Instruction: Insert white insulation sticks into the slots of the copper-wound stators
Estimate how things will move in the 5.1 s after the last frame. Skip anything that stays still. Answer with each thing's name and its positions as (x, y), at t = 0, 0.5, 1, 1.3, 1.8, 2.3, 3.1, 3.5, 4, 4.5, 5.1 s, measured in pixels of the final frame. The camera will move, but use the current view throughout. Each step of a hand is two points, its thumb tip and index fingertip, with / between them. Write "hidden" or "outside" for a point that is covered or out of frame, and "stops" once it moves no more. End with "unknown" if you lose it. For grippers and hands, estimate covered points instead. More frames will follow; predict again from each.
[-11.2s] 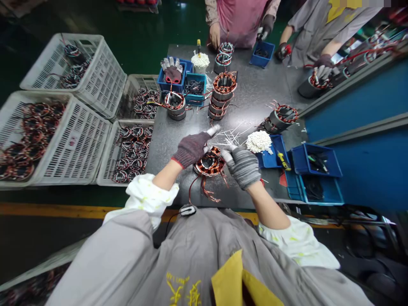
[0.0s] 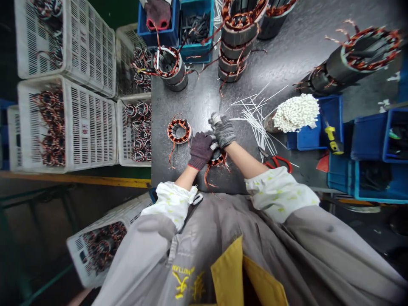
copper-wound stator: (216, 154) (213, 150) (173, 130) stops
left hand: (216, 144)/(214, 139) (221, 165)/(217, 159) (185, 140)/(180, 130) (217, 164)/(215, 164) (210, 164)/(209, 157) (214, 156)/(210, 157) (210, 158)/(209, 157) (205, 146)/(201, 136) (205, 155)/(198, 148) (216, 147)/(212, 147) (222, 168)/(220, 161)
right hand: (215, 110)/(210, 119) (245, 131)/(241, 140) (227, 147)/(227, 150) (217, 151)/(219, 153) (217, 160)/(221, 158) (220, 158)/(223, 157) (217, 158)/(218, 160) (222, 150)/(220, 150) (204, 149)/(205, 150) (223, 117)/(221, 125) (217, 133)/(218, 130)

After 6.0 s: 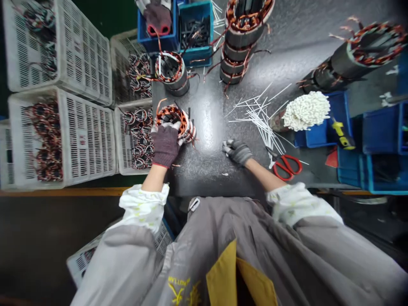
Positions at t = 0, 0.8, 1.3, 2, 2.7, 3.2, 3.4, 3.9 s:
copper-wound stator: (171, 122) (175, 102) stops
copper-wound stator: (373, 48) (373, 48) (373, 48) (373, 48) (336, 28) (255, 84) (238, 109) (200, 149)
copper-wound stator: (340, 68) (340, 68) (340, 68) (340, 68) (322, 55) (257, 96) (243, 116) (235, 122)
copper-wound stator: (318, 81) (318, 81) hidden hidden (310, 71) (256, 104) (244, 121) hidden
left hand: (183, 139)/(179, 124) (267, 170)/(271, 162) (336, 142)/(351, 125) outside (328, 55)/(328, 38) (258, 104)/(252, 95) (244, 126)/(238, 118) (209, 158)/(203, 153)
right hand: (224, 150)/(223, 149) (322, 136)/(308, 142) unknown

